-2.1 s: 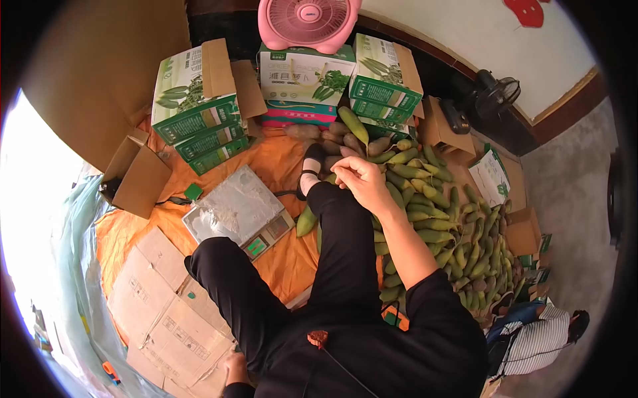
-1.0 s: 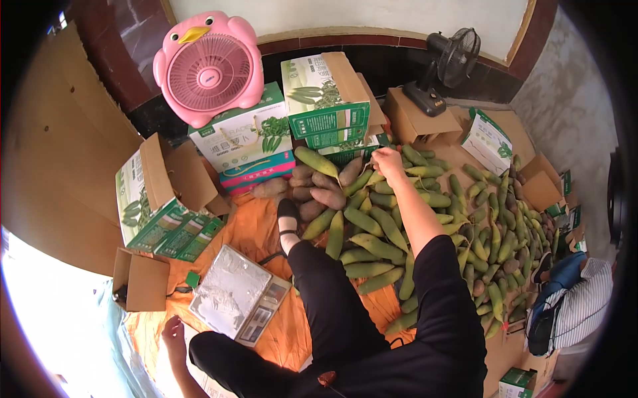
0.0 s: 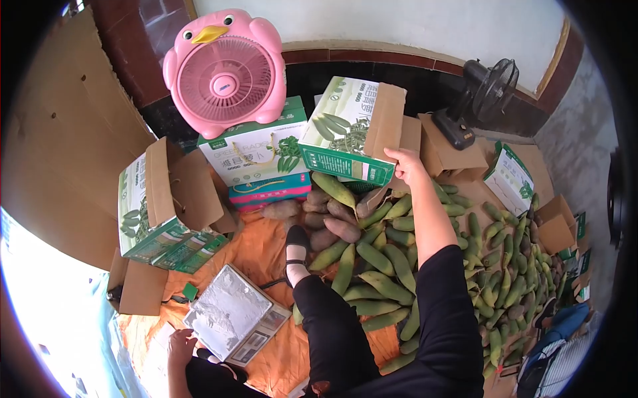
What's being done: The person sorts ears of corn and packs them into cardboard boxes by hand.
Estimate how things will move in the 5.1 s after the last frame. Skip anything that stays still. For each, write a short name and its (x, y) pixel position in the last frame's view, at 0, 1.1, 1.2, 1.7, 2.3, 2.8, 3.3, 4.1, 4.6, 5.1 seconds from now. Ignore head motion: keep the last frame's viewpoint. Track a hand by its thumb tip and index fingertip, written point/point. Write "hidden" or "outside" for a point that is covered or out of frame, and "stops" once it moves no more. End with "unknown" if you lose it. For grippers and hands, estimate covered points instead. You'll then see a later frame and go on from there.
green and white cardboard box: (357, 129) (171, 240) (143, 272) (185, 321) (200, 316) (198, 315) (196, 315) (201, 316) (197, 323) (200, 313)
green radish: (397, 363) (397, 363) (397, 363) (397, 363) (397, 363) (397, 363) (405, 359) (375, 315) (171, 348) hidden
left hand: (196, 341)/(191, 333) (176, 372)/(171, 363) (191, 396)/(185, 383) (200, 385)/(181, 369) (209, 365)/(203, 364) stops
right hand: (386, 149)/(394, 153) (239, 365)/(241, 351) (211, 371)/(215, 364) (230, 343)/(230, 339) (261, 314)/(257, 304) (390, 350)/(387, 346) (386, 364)/(384, 360) (372, 321)/(379, 304) (190, 341)/(169, 323) (226, 334)/(224, 325)

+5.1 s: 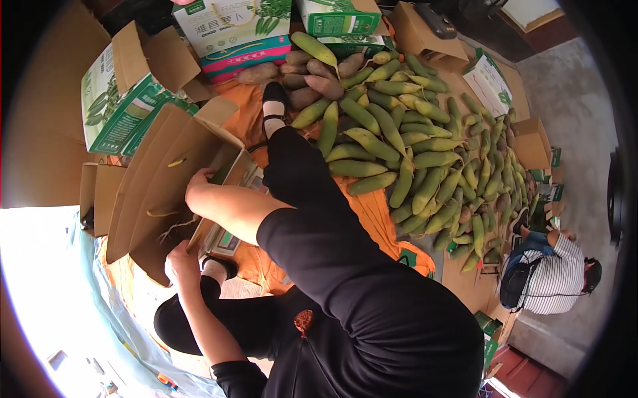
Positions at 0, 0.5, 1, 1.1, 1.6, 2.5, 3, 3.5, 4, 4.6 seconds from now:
green and white cardboard box: (177, 189) (184, 187) (183, 189) (183, 187) (179, 191) (171, 202) (178, 189) stops
green radish: (387, 127) (387, 127) (387, 127) (387, 127) (384, 117) (160, 199) (179, 195) (194, 193) stops
green radish: (372, 143) (372, 143) (372, 143) (372, 143) (372, 143) (372, 143) (372, 143) (368, 141) (364, 140) (353, 142)
right hand: (209, 205)/(206, 196) (238, 128)/(230, 115) (400, 159)/(405, 150) (399, 160)/(406, 152) (397, 125)/(403, 125) (150, 188)/(159, 181) (194, 204)/(193, 201) (298, 95)/(300, 92) (368, 149)/(376, 135) (352, 156)/(364, 138)

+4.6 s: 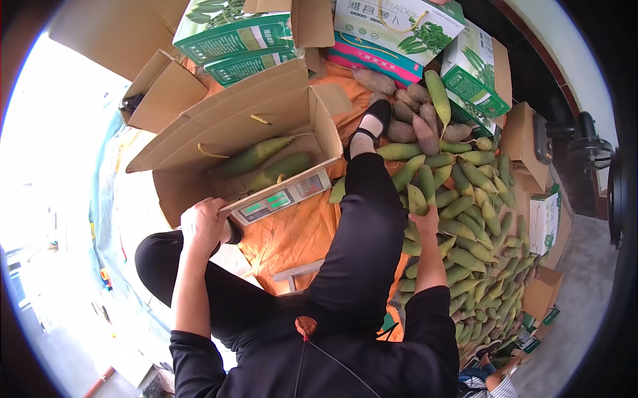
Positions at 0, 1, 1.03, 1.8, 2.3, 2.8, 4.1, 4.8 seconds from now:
green radish: (417, 201) (243, 167) (245, 167) (279, 150) stops
green radish: (427, 182) (427, 182) (427, 182) (427, 182) (423, 190) (412, 210) (249, 186) (249, 186)
right hand: (410, 216)/(429, 206) (258, 171)/(247, 153) (259, 169)/(249, 152) (433, 201)/(438, 201) (415, 212)/(432, 204) (406, 213)/(412, 211) (259, 164)/(260, 141) (410, 250)/(411, 246)

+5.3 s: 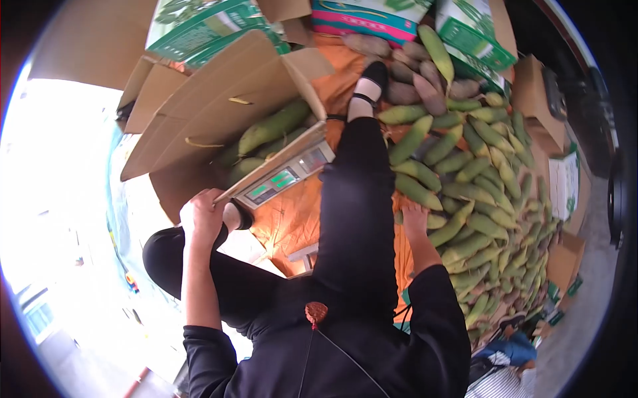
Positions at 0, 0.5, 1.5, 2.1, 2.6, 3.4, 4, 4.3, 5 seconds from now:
green and white cardboard box: (229, 129) (222, 137) (217, 137) (228, 131) (227, 132) (234, 131) (227, 136) (220, 137) (209, 138)
green radish: (421, 219) (433, 203) (201, 164) hidden hidden hidden (223, 174) stops
green radish: hidden hidden hidden hidden (434, 270) (432, 268) (439, 254) (470, 170) (278, 144)
right hand: (407, 215)/(405, 210) (423, 189)/(436, 170) (193, 185)/(176, 163) (422, 188)/(423, 181) (424, 283)/(423, 281) (445, 262)/(453, 262) (446, 252)/(459, 244) (483, 200)/(509, 181) (242, 156)/(223, 129)

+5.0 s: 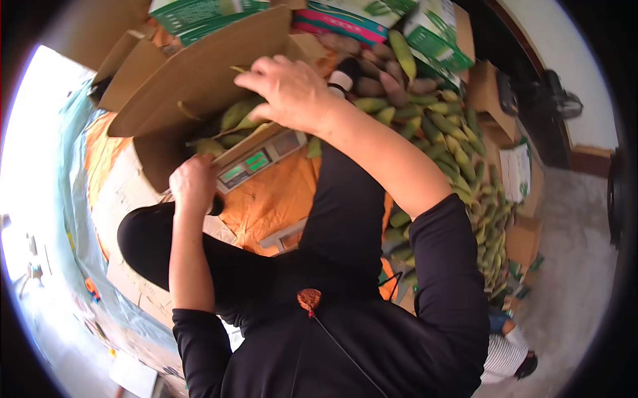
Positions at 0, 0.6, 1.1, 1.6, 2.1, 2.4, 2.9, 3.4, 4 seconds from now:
green and white cardboard box: (209, 99) (228, 98) (228, 100) (226, 92) (218, 103) (217, 103) (217, 104) (215, 111) (218, 116)
green radish: (345, 221) (345, 221) (345, 221) (365, 197) (390, 167) (428, 86) (223, 119) (234, 117) (234, 117)
right hand: (258, 108)/(245, 80) (364, 176)/(368, 172) (342, 187)/(347, 186) (340, 226)/(347, 223) (390, 168)/(402, 156) (439, 91)/(467, 67) (225, 132)/(206, 108) (381, 90)/(383, 81) (362, 185)/(357, 183)

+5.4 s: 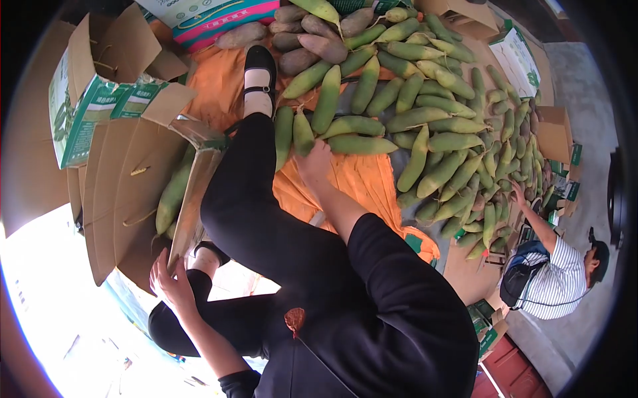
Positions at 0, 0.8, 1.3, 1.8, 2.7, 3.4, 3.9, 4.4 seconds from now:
green and white cardboard box: (150, 199) (149, 195) (150, 199) (149, 194) (143, 205) (143, 222) (135, 243) (135, 243)
green radish: (303, 133) (342, 92) (361, 95) (361, 95) (361, 95) hidden hidden hidden
green radish: (283, 135) (283, 135) (284, 125) (349, 88) (317, 112) hidden hidden hidden
curved green radish: (361, 144) (361, 144) (361, 144) (361, 144) (346, 151) (72, 249) (137, 279) (147, 285)
left hand: (178, 261)/(164, 251) (178, 258)/(166, 252) (178, 258)/(166, 252) (177, 257)/(165, 251) (176, 261)/(162, 255) (174, 267)/(162, 261) (141, 310)/(136, 308) (135, 332)/(130, 328)
right hand: (295, 155)/(312, 142) (348, 119)/(360, 98) (273, 142)/(293, 135) (360, 110)/(370, 89) (355, 137)/(346, 126) (105, 224)/(55, 194) (153, 255)/(128, 243) (145, 124)/(150, 108)

